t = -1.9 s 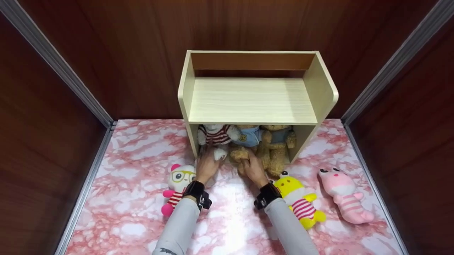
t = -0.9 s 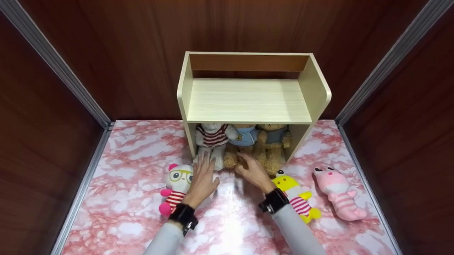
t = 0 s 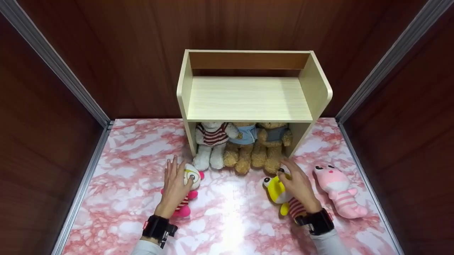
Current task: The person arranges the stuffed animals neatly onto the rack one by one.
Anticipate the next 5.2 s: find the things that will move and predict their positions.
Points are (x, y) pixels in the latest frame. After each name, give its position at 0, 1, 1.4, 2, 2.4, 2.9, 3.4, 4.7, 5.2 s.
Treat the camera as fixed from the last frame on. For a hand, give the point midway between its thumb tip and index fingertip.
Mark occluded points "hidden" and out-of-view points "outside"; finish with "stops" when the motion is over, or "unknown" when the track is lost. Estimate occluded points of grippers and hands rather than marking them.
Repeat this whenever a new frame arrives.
pink frog plush: (338, 190) (338, 190) (337, 187) (338, 186) (340, 187) (343, 176) (329, 166) (260, 166) (246, 165)
left hand: (192, 168) (188, 168) (188, 168) (188, 169) (189, 168) (194, 164) (200, 162) (243, 159) (242, 158)
right hand: (283, 164) (335, 170) (338, 178) (341, 182) (346, 182) (351, 172) (336, 165) (274, 163) (259, 169)

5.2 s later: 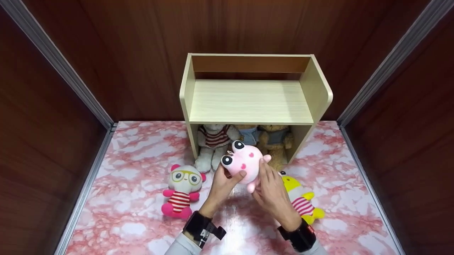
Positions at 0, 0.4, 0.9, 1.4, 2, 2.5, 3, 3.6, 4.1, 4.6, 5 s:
pink frog plush: (248, 167) (242, 168) (241, 168) (244, 169) (280, 125) (296, 83) (293, 74) (291, 66) stops
left hand: (243, 160) (234, 156) (230, 154) (235, 153) (223, 157) (219, 161) (217, 162) (212, 160) (209, 163) (200, 160) (188, 158)
right hand: (260, 171) (263, 170) (258, 175) (256, 177) (288, 139) (300, 99) (299, 91) (298, 81) (298, 81) (306, 101) (308, 121)

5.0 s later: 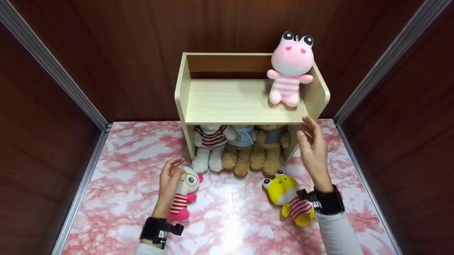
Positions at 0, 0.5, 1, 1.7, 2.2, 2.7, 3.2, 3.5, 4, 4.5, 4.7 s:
panda plush with yellow glasses: (184, 191) (184, 191) (181, 192) (188, 188) (207, 179) (219, 177) (229, 175) (232, 175) (237, 170) (250, 160) (252, 156)
left hand: (185, 160) (176, 164) (176, 171) (186, 165) (202, 160) (212, 159) (222, 157) (227, 157) (216, 158) (210, 163) (209, 164)
right hand: (305, 122) (303, 142) (298, 147) (291, 151) (276, 161) (256, 170) (241, 184) (241, 184) (247, 183) (257, 172) (260, 167)

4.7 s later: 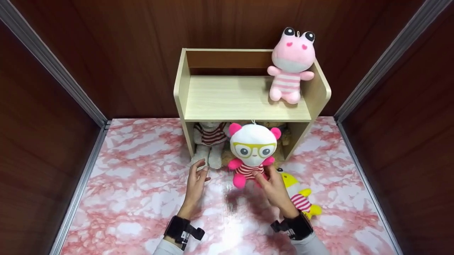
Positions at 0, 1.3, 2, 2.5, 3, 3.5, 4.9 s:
panda plush with yellow glasses: (252, 154) (254, 72) (247, 68) stops
left hand: (209, 162) (207, 166) (206, 169) (208, 169) (209, 170) (209, 171) (204, 168)
right hand: (259, 165) (262, 93) (255, 87) (257, 86) (260, 83) (264, 94) (293, 165)

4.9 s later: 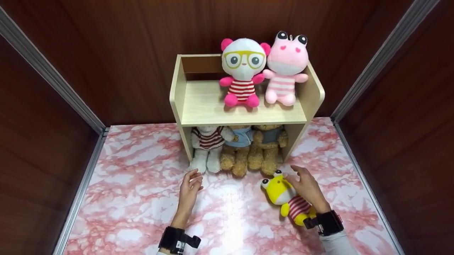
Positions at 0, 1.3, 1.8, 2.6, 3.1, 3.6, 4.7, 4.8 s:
yellow frog plush: (287, 198) (277, 196) (260, 186) (244, 175) (234, 168) (232, 156) (220, 130) (220, 128)
left hand: (202, 172) (205, 175) (223, 177) (241, 182) (230, 173) (227, 164) (214, 141) (216, 139)
right hand: (291, 167) (280, 176) (271, 167) (257, 157) (250, 164) (244, 169) (234, 145) (234, 144)

